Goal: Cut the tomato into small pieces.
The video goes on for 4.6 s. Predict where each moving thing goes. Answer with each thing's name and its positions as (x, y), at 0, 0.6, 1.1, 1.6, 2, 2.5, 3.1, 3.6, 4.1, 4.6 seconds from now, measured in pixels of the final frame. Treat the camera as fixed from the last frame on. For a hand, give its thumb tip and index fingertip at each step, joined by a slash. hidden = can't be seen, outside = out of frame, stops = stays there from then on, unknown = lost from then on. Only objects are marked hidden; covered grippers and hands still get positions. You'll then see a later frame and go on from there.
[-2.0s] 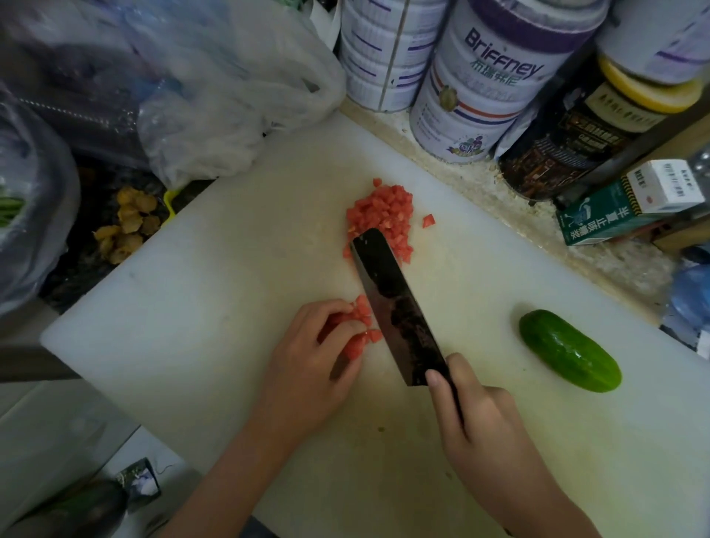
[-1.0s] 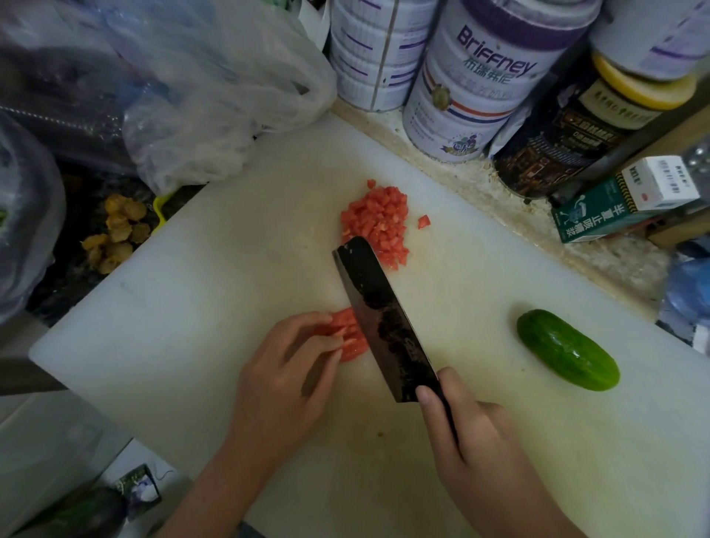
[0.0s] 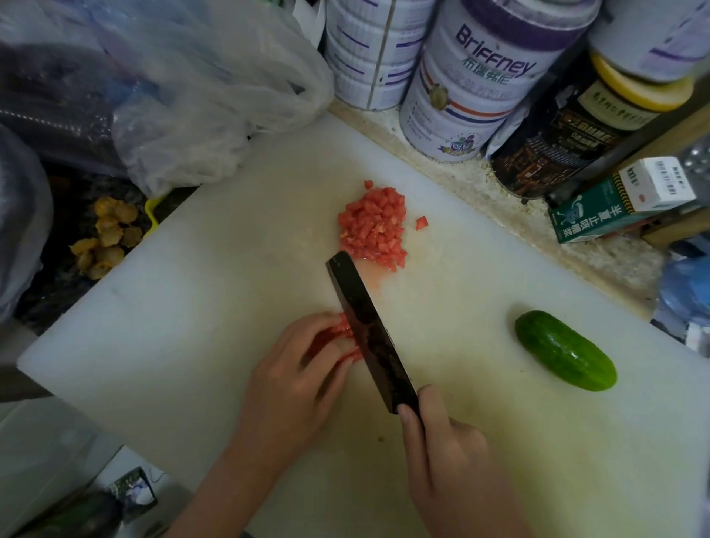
black kitchen cleaver: (372, 333) (339, 280) (350, 291) (378, 284) (375, 320) (368, 327) (350, 330) (347, 325) (349, 308) (350, 314)
left hand: (348, 352)/(346, 340) (345, 354)/(347, 339) (343, 353)/(344, 341) (344, 356)/(341, 338) (342, 358)/(332, 329) (336, 354)/(332, 344) (336, 355)/(338, 346) (333, 354)/(331, 350) (331, 366)/(336, 344) (340, 366)/(338, 339)
right hand: (407, 393)/(411, 407) (371, 353)/(381, 349) (376, 353)/(385, 365) (406, 360)/(414, 381) (405, 397)/(413, 418) (390, 407)/(398, 425) (375, 410)/(388, 409) (372, 393)/(383, 402) (368, 382)/(374, 376) (368, 385)/(376, 385)

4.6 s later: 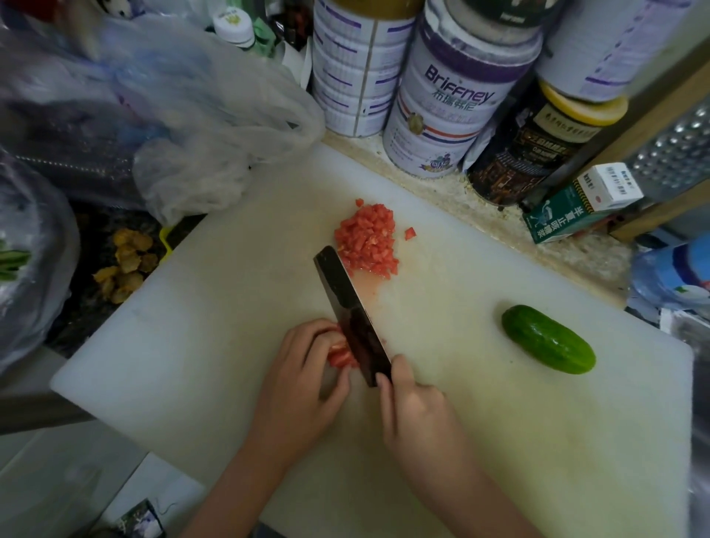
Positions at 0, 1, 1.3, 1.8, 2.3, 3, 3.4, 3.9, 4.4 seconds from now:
black kitchen cleaver: (352, 318) (364, 325) (345, 286) (372, 348) (354, 283) (373, 328) (364, 325) (373, 319) (356, 331)
left hand: (345, 366)/(342, 343) (344, 365)/(340, 344) (344, 365)/(340, 345) (342, 365)/(340, 345) (341, 366)/(339, 346) (333, 376)/(322, 361) (332, 354)/(322, 350) (341, 357)/(332, 346) (335, 359)/(332, 353)
right hand: (372, 380)/(379, 381) (384, 385)/(395, 391) (367, 328)/(376, 339) (393, 414)/(401, 414) (383, 329)/(391, 339) (396, 391)/(408, 414) (387, 383)/(393, 405) (396, 390)/(406, 401) (382, 402)/(391, 409)

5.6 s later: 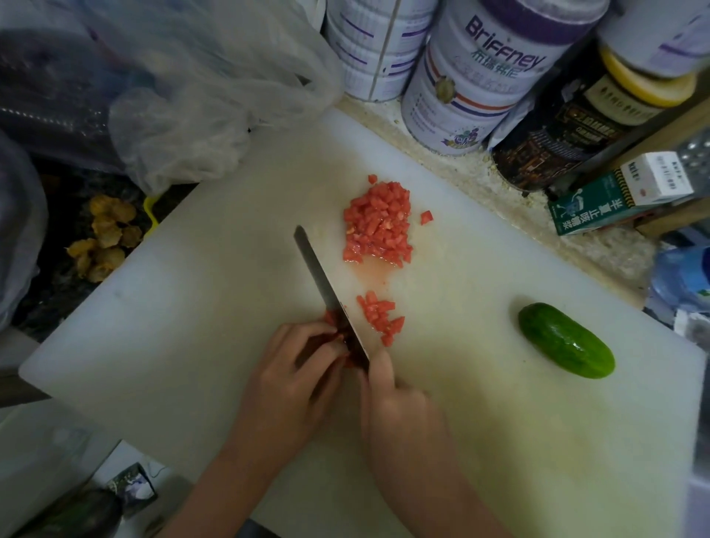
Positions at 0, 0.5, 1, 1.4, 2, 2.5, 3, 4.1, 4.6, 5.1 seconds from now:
black kitchen cleaver: (331, 297) (347, 309) (361, 330) (358, 312) (364, 283) (359, 322) (354, 324) (348, 328) (349, 318) (346, 332)
bunch of tomato strips: (339, 336) (340, 340) (339, 341) (336, 342) (340, 342) (337, 342) (335, 341) (332, 342) (328, 345) (320, 336)
left hand: (337, 356)/(338, 344) (337, 355)/(335, 347) (338, 354)/(335, 348) (337, 355)/(333, 349) (338, 358)/(338, 342) (326, 359)/(325, 342) stops
right hand: (363, 377)/(376, 362) (372, 376)/(379, 378) (379, 399)/(387, 401) (376, 377)/(382, 372) (390, 347)/(387, 354) (393, 399)/(402, 409) (384, 393)/(392, 398) (365, 388)/(368, 393) (363, 383)/(367, 385) (372, 394)/(375, 400)

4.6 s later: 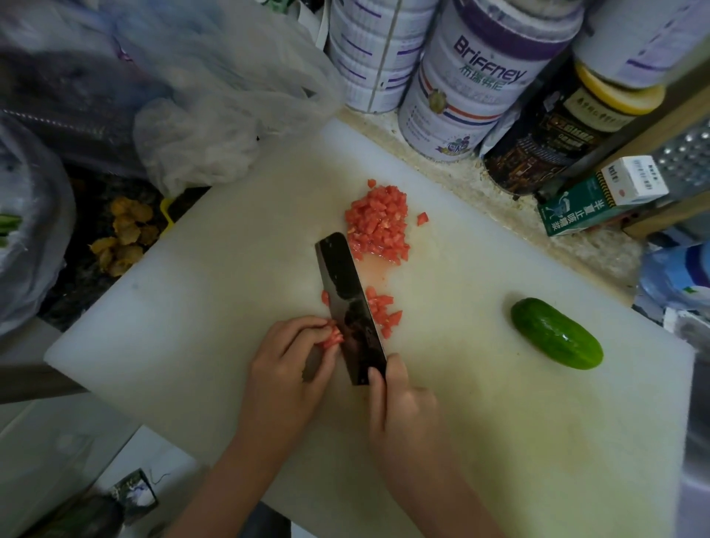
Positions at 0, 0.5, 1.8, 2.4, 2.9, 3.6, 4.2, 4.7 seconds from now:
black kitchen cleaver: (351, 311) (348, 322) (356, 311) (338, 321) (307, 294) (332, 284) (317, 315) (314, 321)
bunch of tomato strips: (331, 336) (323, 328) (325, 335) (320, 337) (320, 340) (309, 338) (305, 339) (300, 339)
left hand: (332, 343)/(327, 330) (329, 340)/(329, 329) (328, 345)/(326, 327) (324, 344)/(322, 333) (318, 347)/(313, 342) (306, 345)/(306, 342) (298, 346)/(295, 342) (288, 341)/(286, 327)
right hand: (364, 369)/(368, 374) (372, 377)/(375, 386) (381, 392)/(390, 392) (368, 380)/(372, 384) (336, 361)/(347, 358) (361, 345)/(354, 317) (341, 372)/(345, 375) (335, 381)/(341, 397)

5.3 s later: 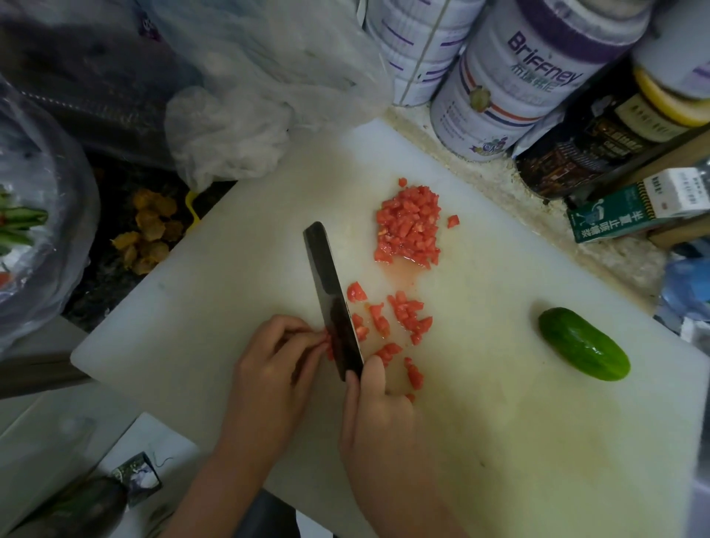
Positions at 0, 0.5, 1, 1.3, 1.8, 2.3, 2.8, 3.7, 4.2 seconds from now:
black kitchen cleaver: (333, 302) (367, 331) (467, 355) (436, 350) (440, 348) (448, 367) (425, 363) (401, 355) (447, 276)
bunch of tomato strips: (331, 346) (332, 327) (384, 336) (387, 332) (379, 338) (375, 349) (372, 337) hidden hidden
left hand: (321, 337)/(317, 333) (309, 321)/(312, 325) (346, 327)/(362, 313) (365, 311)/(349, 269) (382, 323)/(377, 281) (410, 345)/(387, 293) (400, 375)/(385, 281) (402, 313)/(396, 284) (437, 229)/(435, 200)
right hand: (357, 374)/(363, 387) (390, 400)/(386, 407) (469, 420)/(466, 435) (445, 422)/(449, 427) (452, 419)/(447, 415) (448, 439)/(439, 438) (411, 426)/(401, 433) (391, 414)/(363, 421) (443, 332)/(412, 347)

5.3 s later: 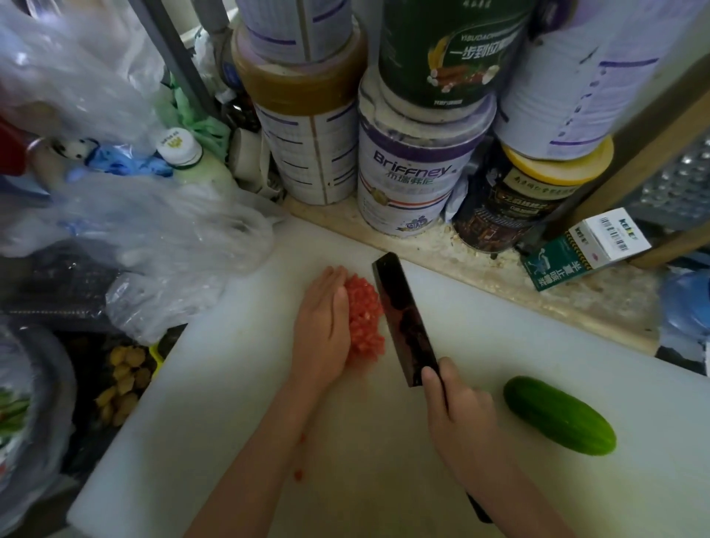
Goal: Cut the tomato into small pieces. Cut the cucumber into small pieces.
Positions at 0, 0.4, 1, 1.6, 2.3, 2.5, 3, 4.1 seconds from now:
black kitchen cleaver: (405, 321) (404, 319) (363, 370) (315, 458) (339, 389) (342, 364) (408, 395) outside
pile of diced tomato: (363, 318) (340, 333) (340, 333) (340, 333) (347, 323) (350, 316) (343, 322) (343, 322)
left hand: (338, 289)/(343, 270) (258, 280)/(296, 261) (234, 295)/(283, 273) (191, 403)/(198, 381) (246, 449)/(254, 419) (249, 446)/(254, 425) (283, 414)/(282, 387) (579, 462)/(561, 390)
right hand: (420, 371)/(419, 383) (428, 377)/(429, 397) (409, 429)/(406, 453) (377, 482)/(384, 492) (392, 414)/(403, 425) (397, 393)/(411, 398) (459, 466)/(465, 484) outside

